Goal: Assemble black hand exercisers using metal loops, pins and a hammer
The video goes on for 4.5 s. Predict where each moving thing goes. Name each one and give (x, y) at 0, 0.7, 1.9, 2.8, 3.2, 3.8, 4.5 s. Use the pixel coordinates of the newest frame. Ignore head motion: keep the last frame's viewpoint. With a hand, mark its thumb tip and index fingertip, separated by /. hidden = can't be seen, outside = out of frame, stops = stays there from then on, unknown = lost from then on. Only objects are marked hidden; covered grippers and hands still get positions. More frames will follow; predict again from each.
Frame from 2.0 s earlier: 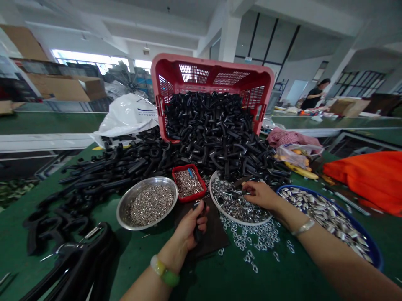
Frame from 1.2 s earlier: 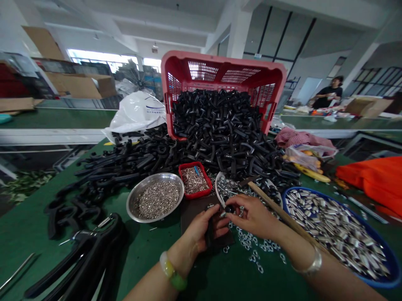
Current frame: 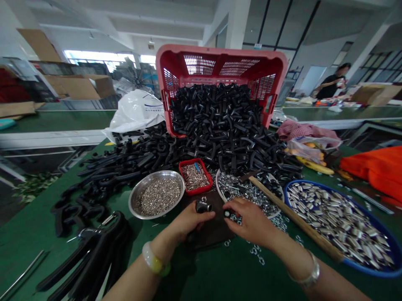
small black adjustment knob: (229, 214) (234, 217) (218, 213) (222, 223) (226, 228) (229, 235) (233, 235)
left hand: (215, 213)/(208, 209) (208, 218)/(200, 199) (219, 213)/(221, 211) (226, 229)/(229, 221) (224, 229)/(231, 224) (223, 225)/(232, 231) (239, 244)/(236, 233)
right hand: (229, 220)/(223, 211) (235, 223)/(229, 214) (225, 196)/(222, 192) (230, 233)/(222, 224) (242, 235)/(234, 220) (229, 240)/(225, 231) (266, 212)/(264, 196)

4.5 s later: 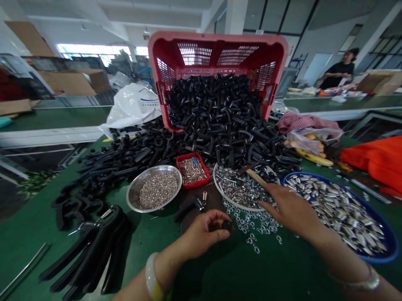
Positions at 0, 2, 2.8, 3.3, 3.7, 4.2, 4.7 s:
wooden-handled hammer: (281, 198) (286, 212) (278, 195) (283, 200) stops
small black adjustment knob: (227, 226) (209, 208) (211, 218) (217, 223) (218, 216) (224, 221) (227, 204)
threaded metal pin: hidden hidden (210, 236) (215, 232) (213, 222) (219, 224) (219, 208)
left hand: (231, 234)/(230, 223) (210, 210)/(214, 210) (212, 219)/(227, 215) (212, 215)/(216, 250) (214, 218)/(213, 232) (213, 217)/(213, 232) (204, 209)/(195, 192)
right hand: (260, 204)/(260, 188) (293, 254)/(296, 222) (282, 200)/(280, 190) (221, 229)/(213, 219) (221, 223)/(215, 212) (224, 224)/(221, 220) (225, 207)/(224, 201)

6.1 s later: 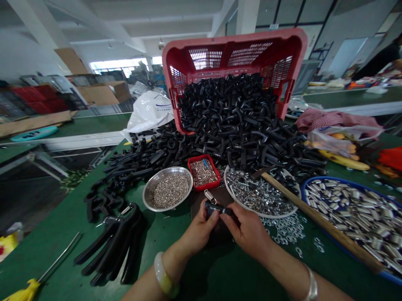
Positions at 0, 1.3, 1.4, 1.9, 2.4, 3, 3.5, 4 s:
black slotted exerciser handle: (210, 210) (210, 213) (209, 214) (210, 214) (212, 226) (212, 219) (213, 213) (208, 205)
metal spring with loops: (209, 196) (219, 206) (223, 206) (222, 209) (225, 218) (225, 212) (224, 205) (226, 206)
left hand: (218, 212)/(218, 207) (222, 229)/(215, 213) (218, 227)/(212, 209) (216, 227)/(213, 217) (215, 233)/(219, 234) (220, 233)/(211, 227) (223, 226)/(210, 210) (207, 185)/(200, 181)
right hand: (224, 217)/(226, 217) (227, 210)/(218, 204) (228, 208)/(223, 204) (225, 210)/(216, 207) (229, 219)/(218, 218) (227, 214)/(222, 212) (226, 206)/(225, 205) (265, 189)/(268, 188)

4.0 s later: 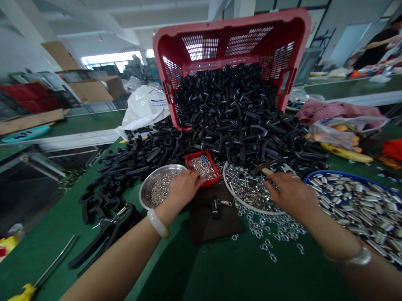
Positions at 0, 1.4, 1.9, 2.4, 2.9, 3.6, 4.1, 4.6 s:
wooden-handled hammer: (301, 201) (297, 198) (268, 213) (277, 201) (298, 201) stops
black slotted exerciser handle: (207, 203) (214, 208) (209, 209) (209, 208) (215, 205) (210, 211) (213, 202) (217, 213)
black curved exerciser handle: hidden hidden hidden hidden hidden (123, 168) (198, 192) (199, 190)
metal spring with loops: (225, 203) (225, 203) (225, 203) (225, 203) (224, 198) (222, 190) (222, 187) (226, 192)
left hand: (205, 183)/(197, 179) (219, 199)/(216, 198) (218, 221)/(210, 200) (217, 219)/(207, 199) (221, 212)/(206, 194) (132, 163)/(130, 167) (208, 205)/(208, 185) (192, 178)/(211, 190)
right hand: (266, 185)/(268, 184) (297, 211)/(298, 200) (274, 224)/(256, 200) (285, 211)/(274, 193) (217, 188)/(212, 190) (212, 192)/(214, 195) (212, 190)/(213, 187) (216, 196)/(221, 197)

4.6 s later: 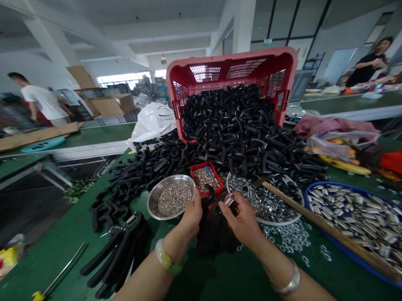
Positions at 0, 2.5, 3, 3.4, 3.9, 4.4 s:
black slotted exerciser handle: (222, 220) (225, 227) (220, 213) (222, 218) (212, 226) (212, 226)
black curved exerciser handle: (205, 199) (213, 206) (213, 202) (210, 201) (203, 207) (203, 207)
metal spring with loops: (230, 201) hidden hidden hidden (223, 208) (223, 208)
left hand: (199, 187)/(215, 199) (216, 206)/(218, 208) (230, 222)/(215, 193) (231, 227)/(217, 191) (207, 186)/(205, 183) (208, 183)/(206, 183)
right hand: (221, 203)/(225, 205) (218, 205)/(216, 208) (218, 187)/(211, 194) (212, 186)/(213, 189) (214, 182)/(211, 181) (227, 196)/(227, 198)

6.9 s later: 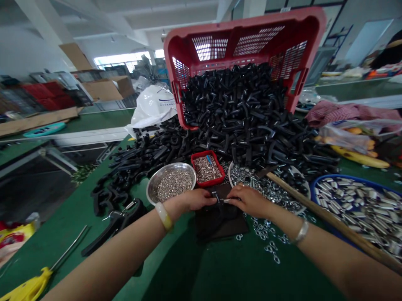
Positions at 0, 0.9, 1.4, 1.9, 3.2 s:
black slotted exerciser handle: (220, 219) (211, 217) stops
black curved exerciser handle: (210, 201) (199, 203) stops
left hand: (218, 201)/(213, 206) (177, 193)/(175, 191) (176, 188)/(177, 188) (180, 187)/(182, 186) (178, 174)/(178, 174)
right hand: (228, 201)/(227, 200) (197, 169)/(199, 169) (182, 181)/(183, 183) (192, 183)/(193, 184) (185, 173)/(186, 174)

